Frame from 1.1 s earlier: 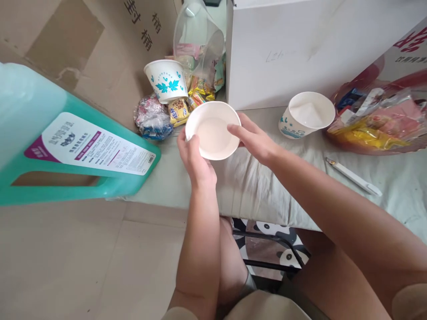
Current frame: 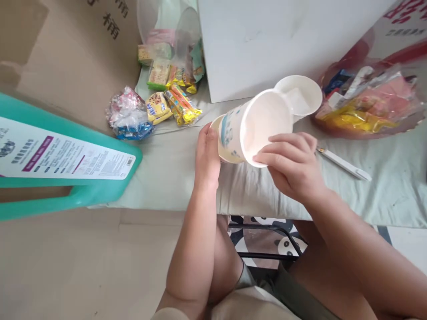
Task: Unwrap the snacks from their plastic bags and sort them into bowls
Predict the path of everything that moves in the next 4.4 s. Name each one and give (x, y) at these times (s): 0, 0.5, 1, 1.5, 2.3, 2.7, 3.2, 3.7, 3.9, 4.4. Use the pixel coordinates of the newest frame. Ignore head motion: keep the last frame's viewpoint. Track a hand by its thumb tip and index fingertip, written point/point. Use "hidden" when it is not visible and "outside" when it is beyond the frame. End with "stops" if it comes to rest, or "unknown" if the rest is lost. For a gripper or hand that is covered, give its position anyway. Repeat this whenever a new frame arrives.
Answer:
white paper bowl with teal print: (222, 142) (265, 149) outside hidden hidden hidden hidden hidden hidden hidden
white paper bowl with teal print: (257, 130) (270, 146) outside hidden hidden hidden hidden hidden hidden hidden
bunch of yellow snack bars: (181, 105) (181, 105) (181, 105) (181, 105) (181, 105) (181, 105) (198, 108) (218, 116) (239, 142) (276, 156)
clear plastic wrap: (183, 107) (183, 107) (183, 107) (183, 107) (183, 107) (183, 107) (200, 109) (224, 116) (245, 140) (283, 157)
left hand: (211, 122)/(218, 123) (270, 146)/(255, 127) outside unknown
right hand: (265, 157)/(254, 161) (263, 178)/(257, 169) unknown

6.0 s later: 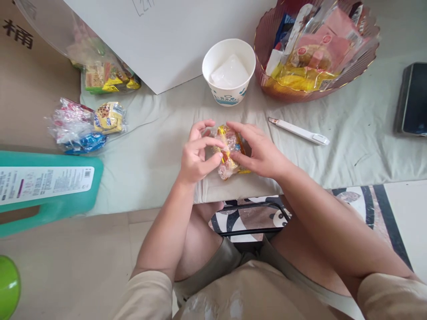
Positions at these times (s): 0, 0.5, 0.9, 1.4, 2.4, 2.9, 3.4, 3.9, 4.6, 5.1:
bunch of yellow snack bars: (230, 149) (229, 146) (230, 139) (231, 133) (227, 124) (203, 119) (209, 134) (242, 149) (234, 149) (234, 149)
clear plastic wrap: (227, 151) (228, 148) (230, 141) (233, 134) (228, 124) (204, 121) (207, 135) (229, 147) (234, 148) (226, 147)
white utility knife: (299, 132) (299, 132) (299, 132) (287, 129) (248, 151) (242, 153) (272, 131) (305, 123) stops
left hand: (223, 149)/(223, 148) (223, 142)/(229, 129) (238, 158)/(234, 128) (236, 150)/(227, 124) (238, 148)/(222, 127) (201, 133)/(181, 115) (206, 134)/(181, 116) (212, 135)/(204, 128) (203, 147)/(191, 134) (185, 124)/(189, 139)
right hand: (230, 154)/(220, 126) (229, 145)/(226, 149) (238, 144)/(232, 140) (285, 134)/(283, 131) (240, 153)/(245, 168) (241, 160)/(246, 175) (278, 138)/(270, 126) (274, 152)/(258, 127) (282, 144)/(275, 134) (278, 134)/(272, 137)

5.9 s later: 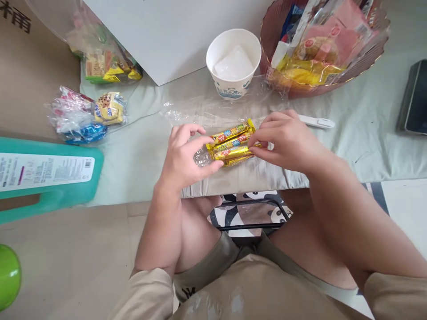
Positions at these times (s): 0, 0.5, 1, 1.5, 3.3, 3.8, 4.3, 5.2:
bunch of yellow snack bars: (232, 145) (230, 146) (224, 147) (233, 146) hidden (292, 13) stops
clear plastic wrap: (217, 133) (224, 155) (232, 158) (231, 156) (242, 149) (244, 153) (238, 156) (241, 137)
left hand: (220, 160)/(212, 144) (221, 165)/(223, 164) (203, 123)/(213, 121) (203, 120)/(217, 126) (204, 122)/(218, 129) (219, 137)/(221, 131) (214, 142)/(218, 123) (188, 128)/(190, 140)
right hand: (249, 146)/(246, 146) (245, 157)/(236, 150) (241, 153)/(231, 140) (245, 154)/(236, 141) unknown

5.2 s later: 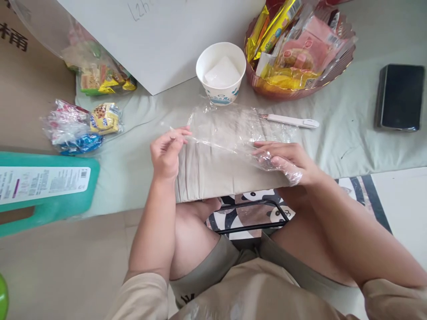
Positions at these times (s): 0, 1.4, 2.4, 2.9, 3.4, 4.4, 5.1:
clear plastic wrap: (232, 140) (234, 140) (232, 139) (230, 140) (231, 143) (227, 154) (236, 140)
left hand: (182, 134)/(185, 145) (184, 138)/(188, 146) (180, 128)/(183, 131) (176, 133)/(171, 119) (224, 146)/(224, 127) (232, 186)/(239, 160) (214, 151)/(231, 158)
right hand: (270, 161)/(259, 167) (283, 113)/(279, 126) (275, 123)/(275, 124) (284, 123)/(277, 120) (239, 154)/(231, 138) (246, 181)/(237, 167) (255, 166)/(252, 167)

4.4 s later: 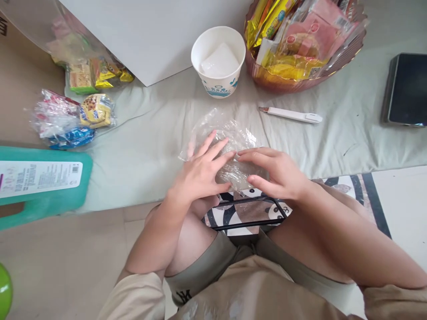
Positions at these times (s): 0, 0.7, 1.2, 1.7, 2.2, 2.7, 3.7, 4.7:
clear plastic wrap: (223, 149) (233, 135) (239, 145) (248, 141) (248, 139) (242, 146) (237, 138) (232, 140)
left hand: (229, 183)/(237, 156) (209, 147)/(227, 154) (228, 147)/(219, 127) (227, 139)/(227, 119) (234, 155)/(248, 150) (229, 171)/(243, 157) (218, 150)/(221, 148) (212, 146)/(214, 141)
right hand: (243, 178)/(234, 163) (252, 163)/(250, 164) (256, 149)/(251, 151) (270, 139)/(277, 118) (260, 149)/(244, 141) (257, 154)/(245, 132) (256, 147)/(254, 142) (240, 153)/(232, 150)

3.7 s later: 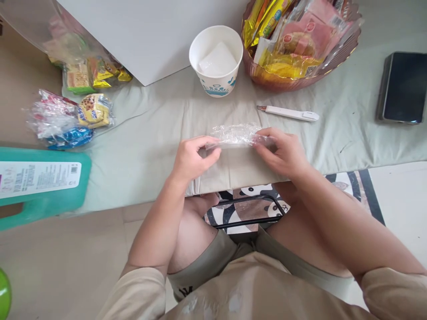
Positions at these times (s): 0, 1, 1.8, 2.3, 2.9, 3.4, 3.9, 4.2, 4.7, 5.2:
bunch of yellow snack bars: (266, 20) (266, 20) (266, 20) (266, 20) (266, 20) (266, 20) (266, 20) (266, 20) (274, 4) (268, 12)
clear plastic wrap: (235, 137) (231, 139) (230, 147) (237, 153) (204, 85) hidden hidden hidden hidden hidden
left hand: (217, 149)/(219, 147) (211, 145)/(212, 140) (235, 149)/(232, 145) (222, 131)/(227, 146) (209, 91)/(195, 87) (221, 75)/(224, 76) (225, 69)/(226, 64) (235, 38)/(231, 31) (253, 34)/(254, 31) (236, 26)/(238, 12)
right hand: (254, 145)/(252, 141) (238, 152)/(230, 149) (235, 154)/(240, 150) (251, 137)/(246, 145) (262, 111)/(265, 107) (260, 106)/(261, 111) (261, 106)/(260, 111) (257, 111)/(256, 116) (258, 106)/(257, 111) (255, 107)/(253, 112)

